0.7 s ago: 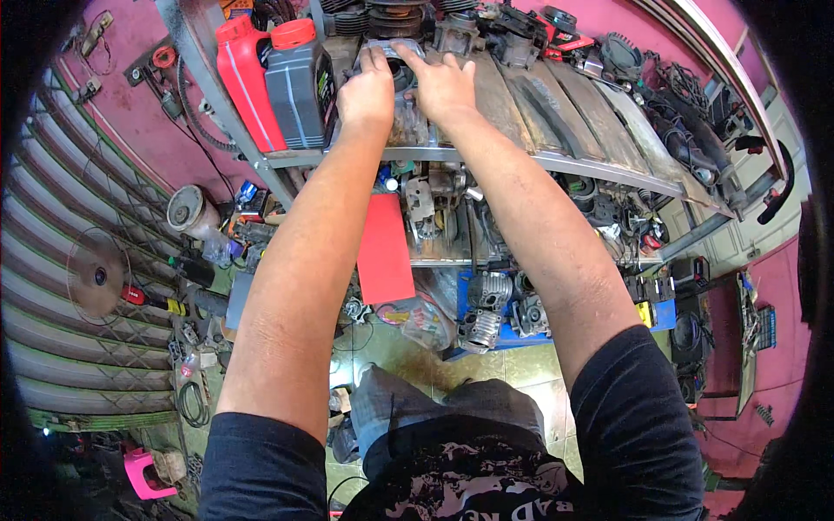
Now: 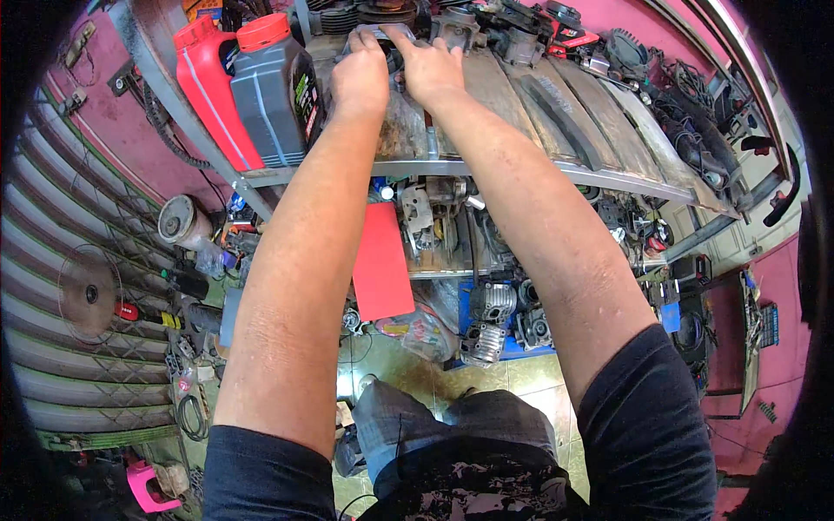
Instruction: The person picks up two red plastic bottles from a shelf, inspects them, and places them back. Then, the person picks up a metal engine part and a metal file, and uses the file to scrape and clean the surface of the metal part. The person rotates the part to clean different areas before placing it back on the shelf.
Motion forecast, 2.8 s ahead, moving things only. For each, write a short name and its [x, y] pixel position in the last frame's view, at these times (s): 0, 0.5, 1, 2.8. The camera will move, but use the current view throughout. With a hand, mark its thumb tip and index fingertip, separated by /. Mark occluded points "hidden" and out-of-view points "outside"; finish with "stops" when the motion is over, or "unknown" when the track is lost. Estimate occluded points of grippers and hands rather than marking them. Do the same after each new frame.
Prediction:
left hand: [368, 58]/[358, 29] [368, 55]/[358, 30] [366, 63]/[353, 30] [469, 366]/[463, 330]
right hand: [405, 65]/[384, 28] [405, 64]/[385, 27] [418, 62]/[401, 23] [483, 366]/[482, 336]

